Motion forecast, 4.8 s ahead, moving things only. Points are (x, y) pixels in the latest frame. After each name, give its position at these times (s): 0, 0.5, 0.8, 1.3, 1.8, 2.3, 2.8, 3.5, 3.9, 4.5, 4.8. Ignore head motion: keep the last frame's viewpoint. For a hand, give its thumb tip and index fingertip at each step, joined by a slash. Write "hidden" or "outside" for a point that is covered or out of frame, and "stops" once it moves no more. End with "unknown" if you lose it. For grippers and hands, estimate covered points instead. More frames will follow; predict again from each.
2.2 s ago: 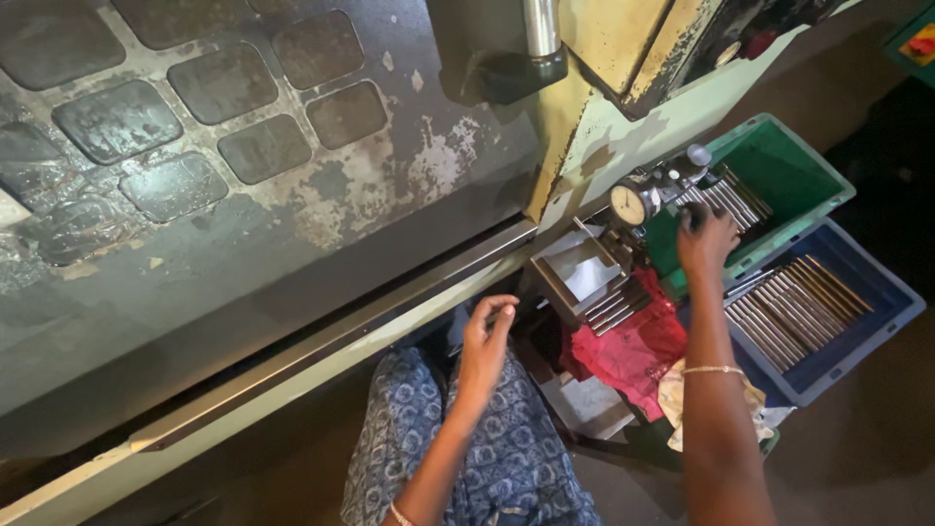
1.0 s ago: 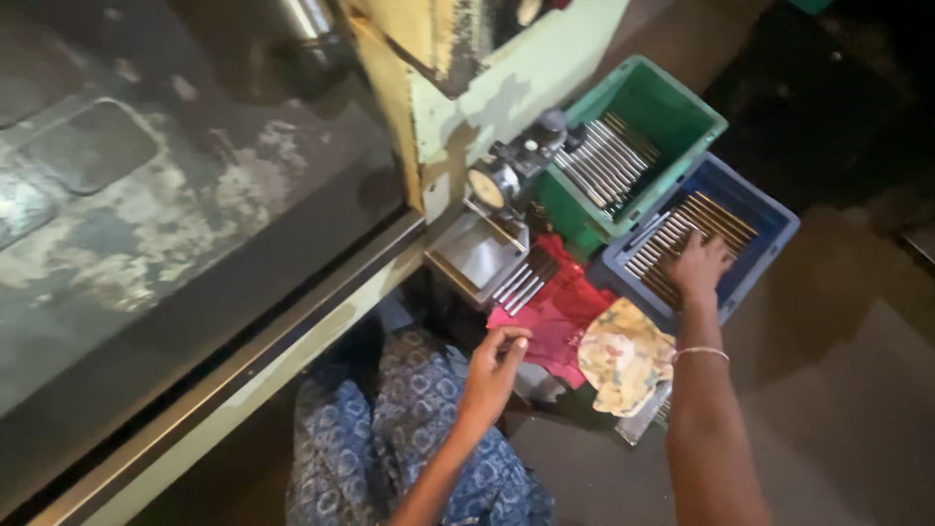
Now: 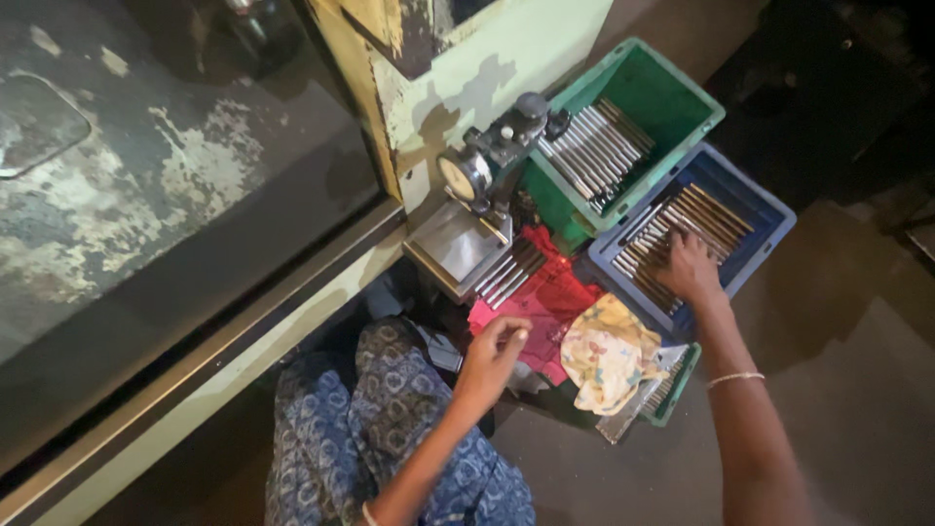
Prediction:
bunch of steel rods: (675, 244) (663, 248) (679, 256) (577, 319) (573, 339) (525, 304) (508, 286) (524, 281) stops
left hand: (525, 332)/(528, 327) (554, 335)/(556, 330) (550, 305)/(565, 307) (545, 284)/(559, 281) (543, 282)/(571, 277) (505, 285)/(518, 285) (473, 292)/(491, 292) (503, 303)/(502, 290) (510, 306)/(493, 295) (514, 303)/(490, 292) (509, 303)/(486, 290)
right hand: (643, 267)/(675, 226) (637, 256)/(657, 237) (671, 245)/(674, 239) (554, 303)/(569, 294) (539, 316)/(560, 314) (524, 305)/(531, 290) (507, 301)/(495, 281) (655, 232)/(668, 216) (664, 224)/(675, 185) (660, 229)/(667, 195) (659, 230)/(666, 198)

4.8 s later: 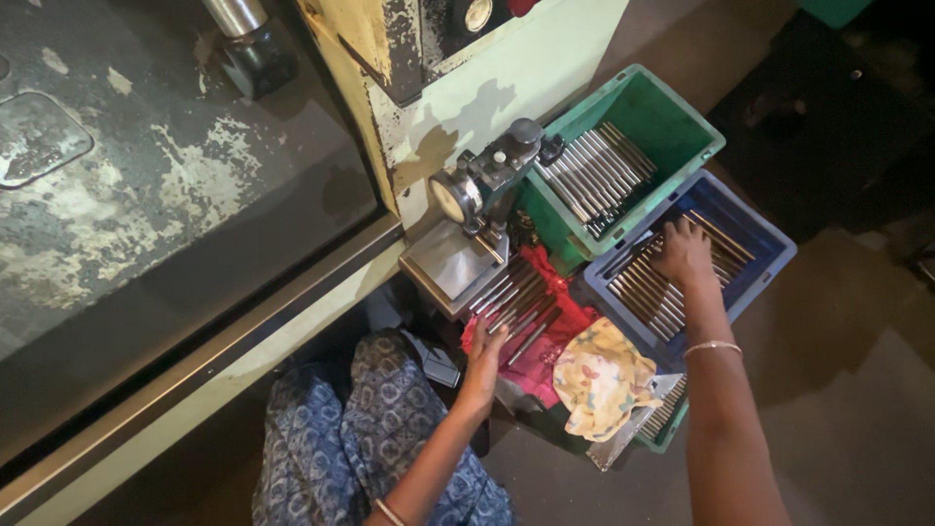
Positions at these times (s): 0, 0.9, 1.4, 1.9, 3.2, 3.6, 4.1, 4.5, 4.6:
bunch of steel rods: (669, 266) (666, 264) (659, 267) (594, 315) (505, 341) (505, 324) (504, 330) (453, 374) (453, 374)
brownish metal rod: hidden hidden hidden hidden hidden hidden hidden (447, 342) (406, 354)
left hand: (502, 331)/(481, 317) (500, 324)/(486, 313) (491, 320)/(480, 316) (516, 312)/(549, 304) (441, 350)/(473, 340) (462, 318)/(485, 306) (494, 333)/(495, 314) (439, 339)/(456, 343) (383, 347)/(398, 347)
right hand: (658, 257)/(665, 226) (657, 272)/(680, 241) (649, 270)/(673, 255) (570, 303)/(582, 293) (497, 356)/(484, 329) (497, 318)/(483, 303) (512, 322)/(499, 300) (457, 351)/(452, 313) (425, 380)/(421, 326)

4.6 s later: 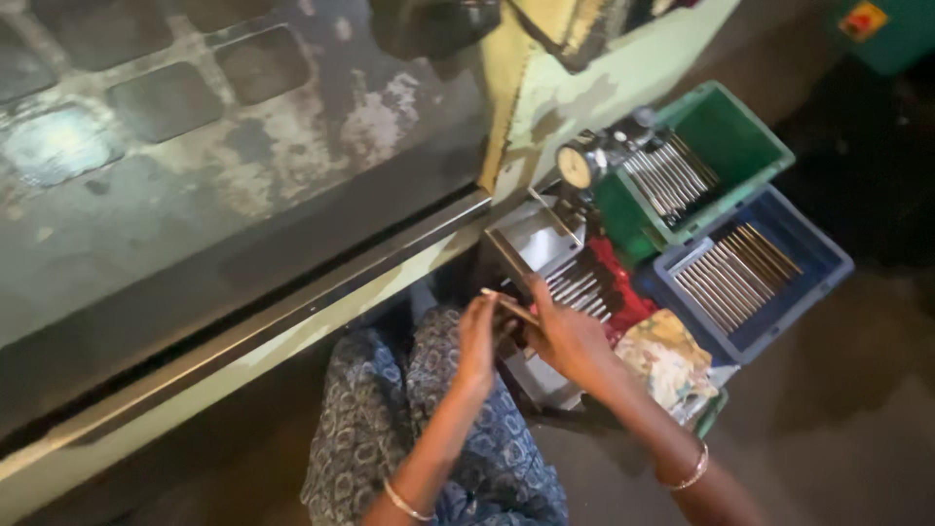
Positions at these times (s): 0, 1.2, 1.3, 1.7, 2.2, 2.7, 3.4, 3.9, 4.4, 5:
brownish metal rod: (514, 308) (279, 25) (260, 36) (247, 50) (256, 52) (272, 53) stops
left hand: (490, 300)/(501, 303) (39, 22)/outside (39, 31)/outside (87, 28)/outside (108, 35)/outside (142, 46)/outside (133, 44)/outside (134, 46)/outside (126, 41)/outside (133, 44)/outside
right hand: (533, 333)/(537, 282) (265, 12)/outside (233, 15)/outside (222, 38)/(219, 22) (237, 42)/(227, 20) (252, 38)/(245, 15) (246, 41)/(240, 20) stops

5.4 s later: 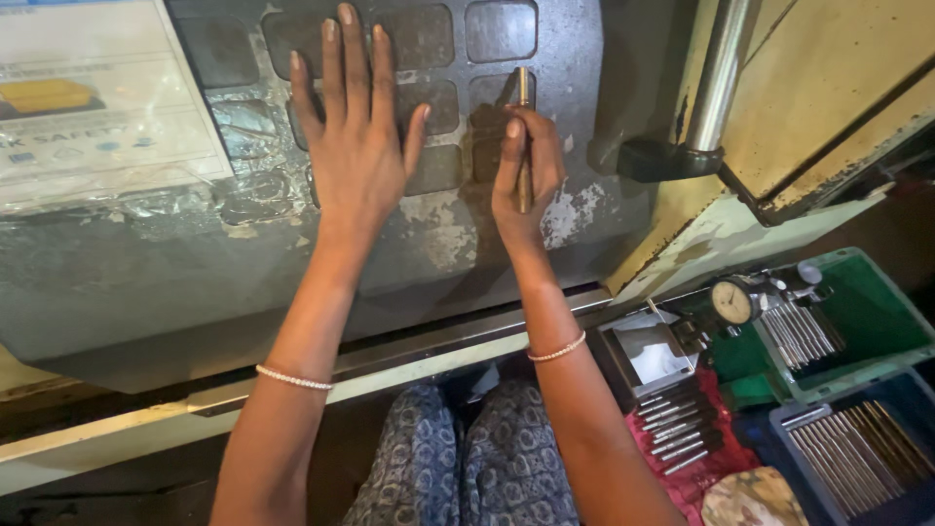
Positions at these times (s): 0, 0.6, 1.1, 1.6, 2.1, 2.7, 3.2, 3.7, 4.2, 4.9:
brownish metal rod: (523, 140) (527, 137) (506, 141) (502, 144) (498, 147) (502, 160) (502, 163) (500, 165) (500, 166) (742, 104)
right hand: (517, 126)/(513, 111) (517, 123)/(514, 109) (493, 127)/(495, 111) (488, 132)/(486, 119) (485, 132)/(484, 121) (491, 147)/(491, 133) (488, 149)/(488, 137) (488, 153)/(485, 138) (488, 153)/(487, 138) (720, 82)/(766, 45)

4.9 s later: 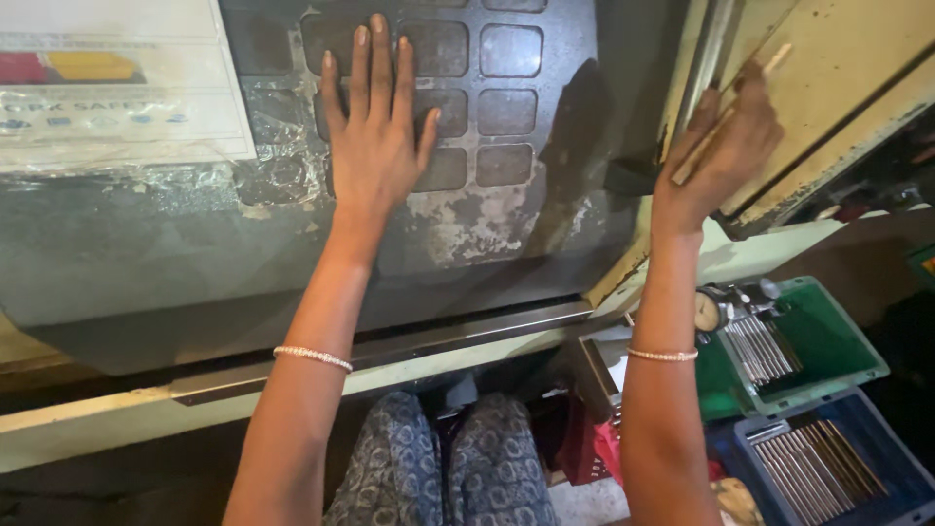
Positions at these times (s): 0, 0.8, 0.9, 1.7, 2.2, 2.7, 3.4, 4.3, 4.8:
grey sliding machine door: (437, 197) (437, 197) (437, 197) (110, 223) outside outside outside outside outside
brownish metal rod: (730, 114) (717, 136) (711, 137) (465, 217) (280, 98) (278, 136) (298, 85) (255, 95) (239, 57)
shiny machined steel rod: hidden hidden hidden hidden hidden (275, 122) (325, 138) (289, 164) (313, 126)
left hand: (436, 111)/(400, 40) (439, 106)/(405, 39) (449, 98)/(417, 30) (421, 58)/outside (128, 27)/outside (10, 41)/outside (19, 39)/outside (35, 37)/outside (27, 13)/outside
right hand: (712, 94)/(752, 64) (705, 97)/(715, 73) (704, 95)/(713, 70) (461, 170)/(468, 159) (414, 108)/(382, 128) (315, 123)/(305, 137) (355, 103)/(335, 98) (309, 112)/(289, 118) (293, 115)/(300, 105)

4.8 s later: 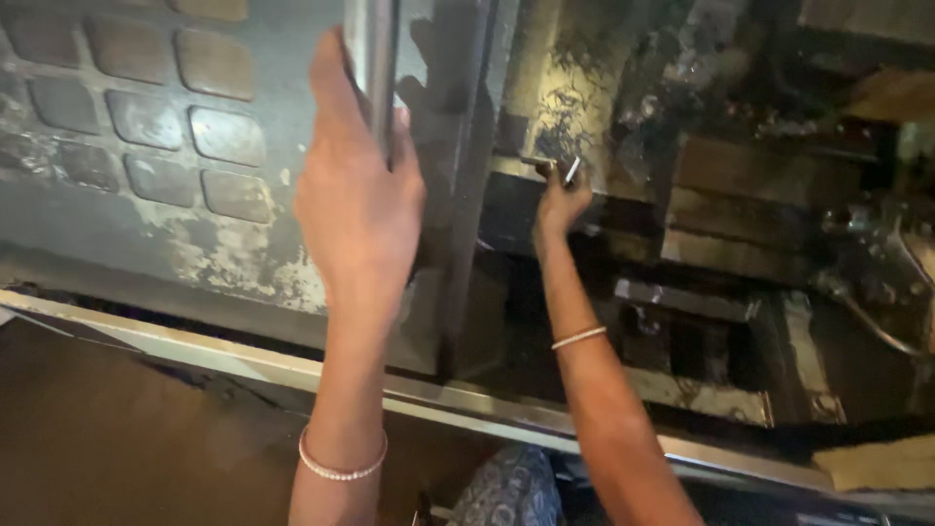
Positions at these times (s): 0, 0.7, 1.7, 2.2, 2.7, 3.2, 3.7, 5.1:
grey sliding machine door: (158, 207) (185, 180) (198, 183) (205, 183) (182, 207) (123, 254) (227, 311) (631, 357)
brownish metal rod: (544, 162) (559, 149) (554, 146) (563, 143) (560, 163) (539, 195) (539, 195) hidden
shiny machined steel rod: (565, 183) (560, 192) (557, 187) (560, 189) (561, 196) (528, 314) (714, 440) outside
left hand: (398, 114)/(322, 33) (396, 111)/(328, 31) (385, 120)/(320, 44) (389, 122)/(322, 47) (397, 118)/(331, 49) (368, 171)/(351, 95) (420, 237)/(427, 186) outside
right hand: (551, 167)/(561, 159) (542, 164)/(550, 160) (536, 163)/(546, 159) (538, 165)/(548, 161) (543, 169)/(558, 165) (528, 272)/(526, 282) (727, 383)/(713, 375) outside

